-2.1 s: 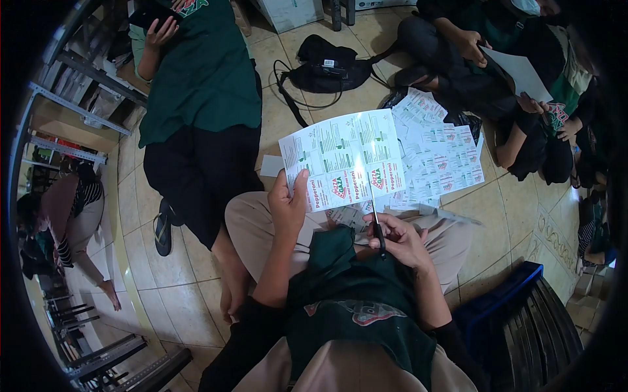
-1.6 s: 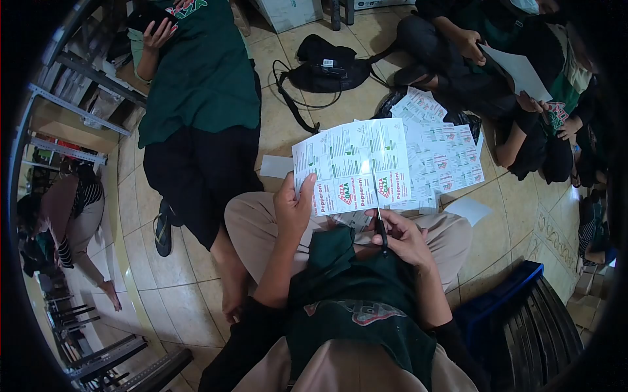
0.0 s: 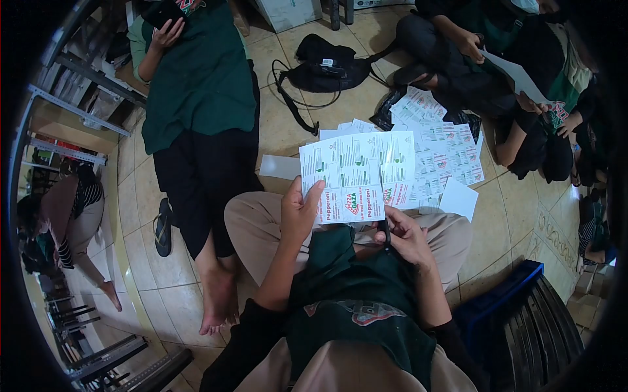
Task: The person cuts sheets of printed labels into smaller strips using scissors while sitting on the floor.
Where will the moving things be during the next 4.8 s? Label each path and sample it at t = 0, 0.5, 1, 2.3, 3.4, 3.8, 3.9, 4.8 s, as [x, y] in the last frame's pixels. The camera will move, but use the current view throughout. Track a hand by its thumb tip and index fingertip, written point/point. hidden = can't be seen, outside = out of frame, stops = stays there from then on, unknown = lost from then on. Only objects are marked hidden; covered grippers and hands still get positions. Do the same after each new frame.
black-handled scissors: [385, 223] [387, 225] [388, 229] [378, 225] [358, 238] stops
printed pizza label sheet: [353, 175] [355, 180] [358, 186] [344, 178] [345, 163] [344, 164] [349, 169] [350, 171]
right hand: [377, 237]/[375, 207] [378, 232]/[376, 204] [383, 226]/[378, 205] [372, 228]/[370, 213] [354, 257]/[347, 234] [353, 254]/[347, 231] [353, 252]/[348, 228] [354, 248]/[363, 215]

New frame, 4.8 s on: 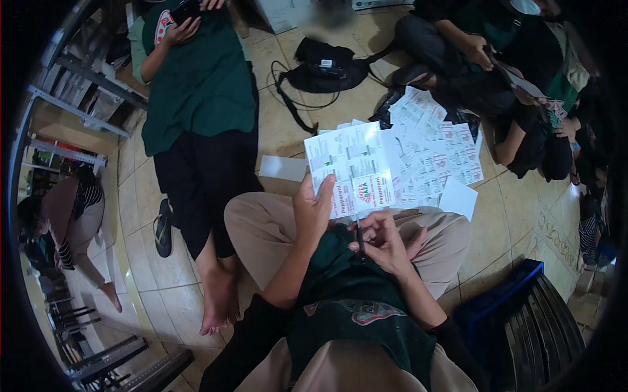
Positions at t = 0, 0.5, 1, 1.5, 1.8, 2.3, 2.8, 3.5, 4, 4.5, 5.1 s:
black-handled scissors: [359, 235] [376, 232] [373, 236] [380, 235] [379, 234] [377, 232] [382, 226] [383, 218] [373, 203] [376, 201] [438, 172]
printed pizza label sheet: [349, 171] [367, 168] [367, 178] [371, 185] [366, 185] [362, 188] [368, 196] [367, 195] [358, 185] [357, 190] hidden
left hand: [331, 178]/[331, 172] [346, 184]/[344, 176] [350, 190]/[349, 181] [360, 197]/[362, 187] [357, 196]/[359, 184] [355, 197]/[357, 185] [364, 205]/[366, 191] [367, 203]/[368, 191] [360, 191]/[356, 182] [357, 194]/[358, 186] [345, 187]/[329, 173]
right hand: [353, 247]/[362, 214] [369, 246]/[374, 207] [368, 247]/[369, 208] [371, 247]/[370, 217] [369, 244]/[369, 215] [368, 242]/[368, 214] [375, 236]/[375, 210] [375, 220]/[374, 199] [371, 205]/[366, 192] [375, 203]/[370, 190] [435, 173]/[445, 161]

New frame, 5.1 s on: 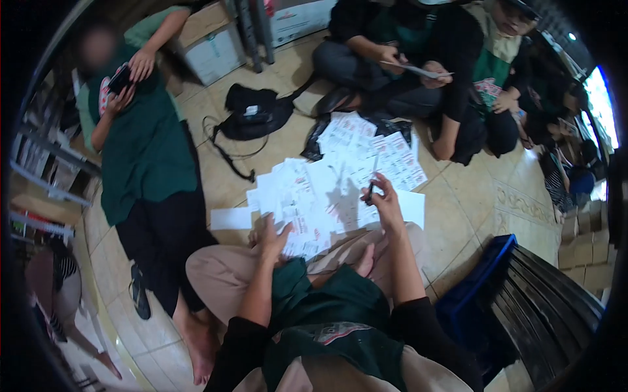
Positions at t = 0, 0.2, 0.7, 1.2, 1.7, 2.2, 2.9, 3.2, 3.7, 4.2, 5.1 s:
black-handled scissors: [371, 190] [414, 196] [412, 200] [410, 197] [422, 191] [352, 238] [326, 279] [321, 275] [325, 270] [327, 272] [321, 281]
printed pizza label sheet: [411, 208] [411, 208] [410, 206] [410, 205] [431, 191] [315, 216] [272, 231] [270, 227] [267, 231] [281, 247] [264, 216]
left hand: [289, 224]/[273, 214] [280, 214]/[267, 203] [345, 221]/[341, 211] [386, 200]/[381, 186] [388, 186]/[384, 187] [269, 210]/[298, 211] [262, 232]/[259, 226] [259, 228]/[255, 219] [251, 229]/[247, 216] [270, 245]/[238, 225] [241, 230]/[233, 209]
right hand: [367, 192]/[377, 177] [412, 189]/[423, 189] [409, 194]/[409, 199] [407, 190]/[408, 193] [428, 185]/[427, 181] [348, 246]/[351, 217] [325, 295]/[323, 267] [322, 296]/[315, 273] [327, 294]/[312, 268] [332, 267]/[318, 272] [330, 307]/[309, 278]

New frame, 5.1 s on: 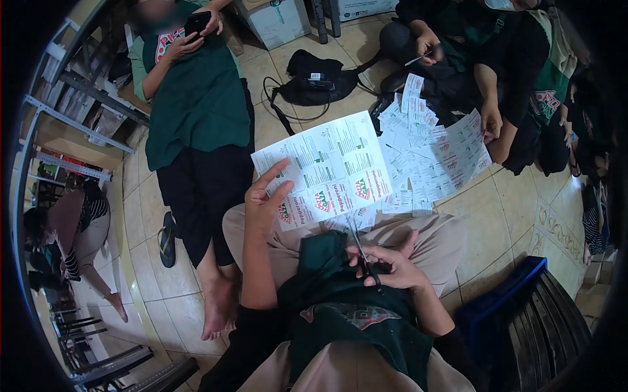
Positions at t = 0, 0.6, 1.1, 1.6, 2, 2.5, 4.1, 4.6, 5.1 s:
black-handled scissors: [362, 255] [368, 244] [368, 244] [369, 244] [367, 243] [368, 245] [373, 247] [375, 249] [378, 248]
printed pizza label sheet: [324, 171] [330, 178] [327, 180] [327, 180] [323, 181] [325, 181] [335, 197] [336, 203] [336, 209]
left hand: [292, 186]/[287, 164] [296, 189]/[293, 165] [297, 190]/[294, 166] [297, 191]/[294, 167] [295, 191]/[292, 167] [296, 193]/[293, 170] [307, 206]/[308, 180] [311, 208]/[313, 183] [317, 214]/[321, 188]
right hand: [365, 284]/[351, 249] [366, 274]/[354, 234] [366, 272]/[354, 233] [364, 270]/[356, 233] [362, 267]/[356, 231] [361, 264]/[357, 231] [361, 257]/[362, 221] [363, 253]/[363, 219] [368, 246]/[365, 219]

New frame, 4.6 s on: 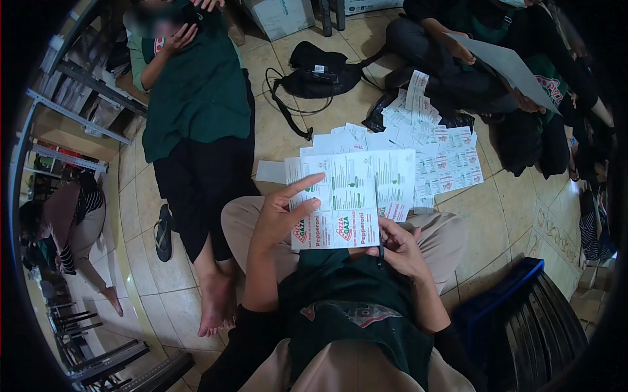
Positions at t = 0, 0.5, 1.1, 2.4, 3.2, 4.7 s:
black-handled scissors: [381, 247] [383, 245] hidden [362, 246] stops
printed pizza label sheet: [343, 199] [343, 205] [343, 212] [338, 174] [340, 176] [344, 184]
left hand: [317, 204]/[320, 178] [323, 210]/[328, 183] [329, 215]/[335, 190] [331, 196]/[322, 155] [332, 197]/[325, 156] [336, 203]/[332, 164]
right hand: [369, 250]/[369, 216] [373, 243]/[371, 216] [374, 238]/[373, 208] [362, 276]/[351, 248] [361, 268]/[350, 241] [359, 264]/[352, 237]

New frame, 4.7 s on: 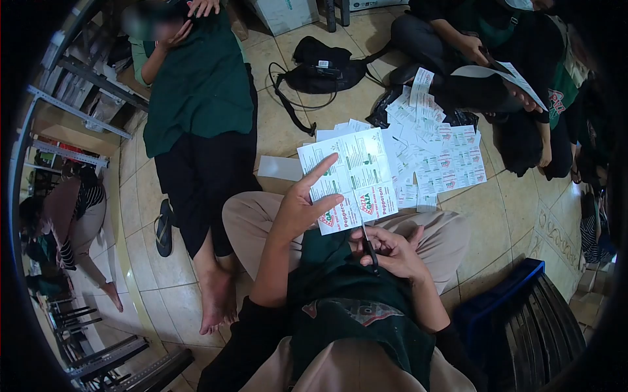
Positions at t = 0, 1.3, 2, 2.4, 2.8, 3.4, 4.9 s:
black-handled scissors: [368, 244] [374, 243] [377, 241] [377, 236] [378, 233] [379, 232] [383, 184]
printed pizza label sheet: [348, 180] [351, 188] [352, 197] [354, 198] [358, 205] [357, 207] [352, 168]
left hand: [340, 200]/[337, 160] [349, 208]/[347, 167] [354, 216]/[355, 175] [357, 218]/[358, 175] [360, 223]/[365, 182] [361, 225]/[366, 186] [359, 186]/[330, 152]
right hand: [363, 262]/[355, 235] [365, 258]/[363, 218] [369, 254]/[365, 220] [370, 251]/[367, 219] [370, 247]/[369, 216] [370, 243]/[371, 215] [375, 192]/[387, 175]

